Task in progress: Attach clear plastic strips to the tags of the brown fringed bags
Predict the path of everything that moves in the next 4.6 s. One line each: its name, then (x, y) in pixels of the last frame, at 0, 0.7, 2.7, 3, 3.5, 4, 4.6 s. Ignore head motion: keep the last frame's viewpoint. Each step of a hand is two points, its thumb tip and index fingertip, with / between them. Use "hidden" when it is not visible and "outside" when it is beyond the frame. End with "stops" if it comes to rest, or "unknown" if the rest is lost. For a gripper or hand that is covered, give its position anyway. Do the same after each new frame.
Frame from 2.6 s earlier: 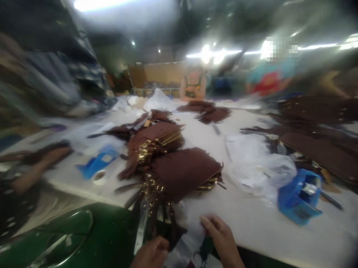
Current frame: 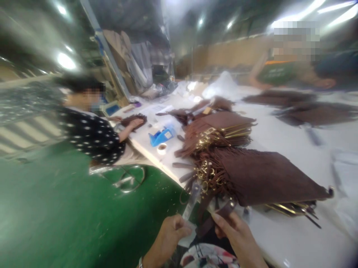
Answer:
clear plastic sleeve: (187, 234) (187, 231) (194, 227) (188, 218) (165, 227) (204, 252) (202, 247)
brown bag wrist strap: (214, 220) (212, 217) (219, 215) (220, 215) (218, 218) (220, 219) (222, 221)
left hand: (189, 230)/(187, 232) (188, 231)/(185, 234) (192, 227)/(187, 234) (193, 228)/(189, 235) (196, 228)/(194, 235) (207, 234)/(210, 234) (205, 227)/(202, 231)
right hand: (214, 213)/(213, 218) (214, 210)/(212, 212) (221, 210)/(221, 209) (221, 211)/(221, 210) (219, 215)/(219, 214) (221, 216)/(220, 214) (222, 216)/(222, 215)

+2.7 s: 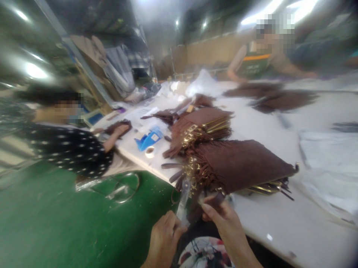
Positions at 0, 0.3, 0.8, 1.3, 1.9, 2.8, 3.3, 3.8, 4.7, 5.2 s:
clear plastic sleeve: (184, 223) (178, 216) (155, 229) (194, 245) (193, 241) (192, 240) (198, 230) (203, 231) (208, 213) (209, 207)
brown bag wrist strap: (205, 207) (205, 207) (205, 210) (207, 211) (209, 212) (210, 216) (209, 215) (207, 216) (209, 209) (210, 207)
left hand: (183, 224)/(178, 231) (183, 225)/(180, 232) (186, 224)/(185, 231) (195, 228)/(199, 227) (194, 221)/(192, 226) (194, 217)/(193, 225) (199, 230)/(197, 212) (201, 222)/(201, 209) (206, 201)/(207, 191) (208, 195)/(208, 187)
right hand: (204, 203)/(206, 201) (204, 203)/(206, 202) (204, 207)/(205, 206) (206, 208)/(206, 206) (208, 208)/(208, 207) (207, 211)/(208, 211) (207, 209)/(207, 210) (202, 217)/(203, 216) (215, 196)/(212, 198) (218, 203)/(213, 203)

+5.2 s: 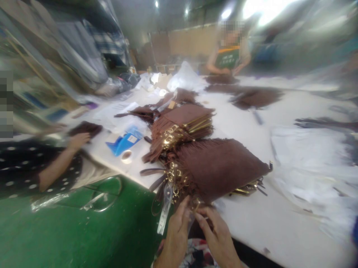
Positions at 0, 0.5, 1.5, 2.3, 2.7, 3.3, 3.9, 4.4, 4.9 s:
clear plastic sleeve: (191, 222) (193, 230) (191, 229) (193, 226) (194, 224) (196, 233) (199, 224) (200, 226) (201, 228)
brown bag wrist strap: (191, 221) (193, 227) (193, 225) (194, 223) (195, 221) (196, 231) (199, 225) (200, 227) (201, 229)
left hand: (189, 208)/(189, 197) (192, 206)/(195, 202) (175, 194)/(178, 190) (192, 213)/(200, 212) (195, 212)/(203, 208) (200, 212)/(205, 212) (192, 206)/(198, 213) (182, 186)/(184, 187) (186, 200)/(185, 199)
right hand: (199, 217)/(195, 215) (202, 217)/(198, 220) (205, 216)/(202, 220) (206, 211)/(202, 205) (204, 205)/(203, 200) (210, 221)/(210, 215) unknown

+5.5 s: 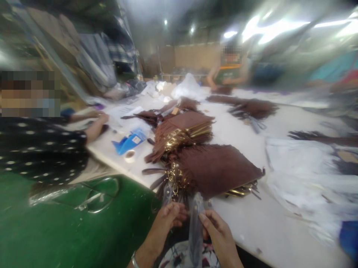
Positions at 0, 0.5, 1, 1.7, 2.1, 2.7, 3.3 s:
clear plastic sleeve: (196, 229) (189, 226) (191, 221) (184, 232) (178, 234) (178, 230) (184, 227)
brown bag wrist strap: (196, 229) (189, 226) (191, 221) (184, 231) (180, 231) (179, 227) (185, 225)
left hand: (179, 205)/(185, 208) (188, 210)/(192, 207) (196, 201)/(196, 201) (187, 200)/(192, 207) (191, 206)/(189, 211) (191, 200)/(191, 204) (192, 199)/(195, 200)
right hand: (202, 213)/(200, 221) (197, 210)/(197, 218) (197, 214)/(195, 221) (192, 216)/(194, 225) (188, 222)/(190, 232) (196, 206)/(194, 207) (201, 203)/(200, 203)

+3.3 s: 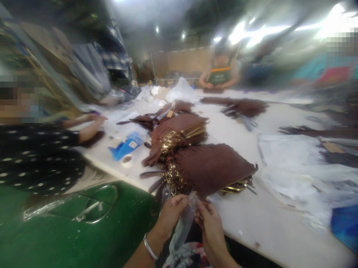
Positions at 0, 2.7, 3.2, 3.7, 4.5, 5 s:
clear plastic sleeve: (182, 227) hidden hidden (196, 218) (182, 227) (179, 227)
brown bag wrist strap: (183, 225) hidden hidden (196, 219) (182, 227) (179, 226)
right hand: (198, 202)/(198, 202) outside outside (329, 239)/(325, 241) (194, 206)/(189, 211) (191, 206)/(185, 209)

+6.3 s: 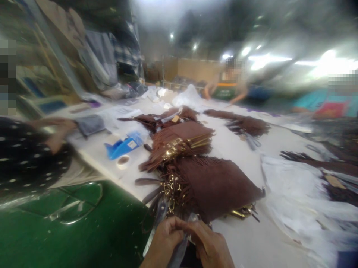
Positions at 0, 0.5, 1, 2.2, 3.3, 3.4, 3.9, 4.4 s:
clear plastic sleeve: (180, 249) (183, 252) (186, 254) (183, 262) stops
brown bag wrist strap: (180, 249) (183, 252) (186, 254) (183, 262) stops
left hand: (185, 234)/(188, 230) (189, 229)/(187, 235) (189, 226)/(189, 235) (192, 234)/(191, 232) (192, 235)/(192, 233) (191, 235)/(191, 234) (193, 235)/(191, 236) (194, 235)/(192, 239)
right hand: (193, 234)/(183, 230) (193, 232)/(192, 219) (198, 234)/(202, 223) (199, 245)/(191, 244) (199, 245)/(195, 254) (198, 244)/(194, 253) (198, 243)/(198, 257) (193, 238)/(196, 250)

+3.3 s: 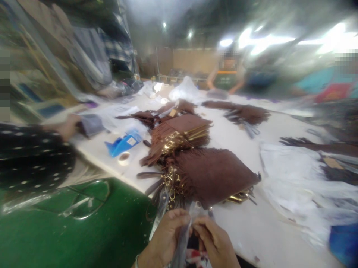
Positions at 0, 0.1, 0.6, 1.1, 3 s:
right hand: (197, 226)/(193, 234) (196, 225)/(193, 233) (196, 225)/(196, 236) (191, 220)/(195, 231) outside

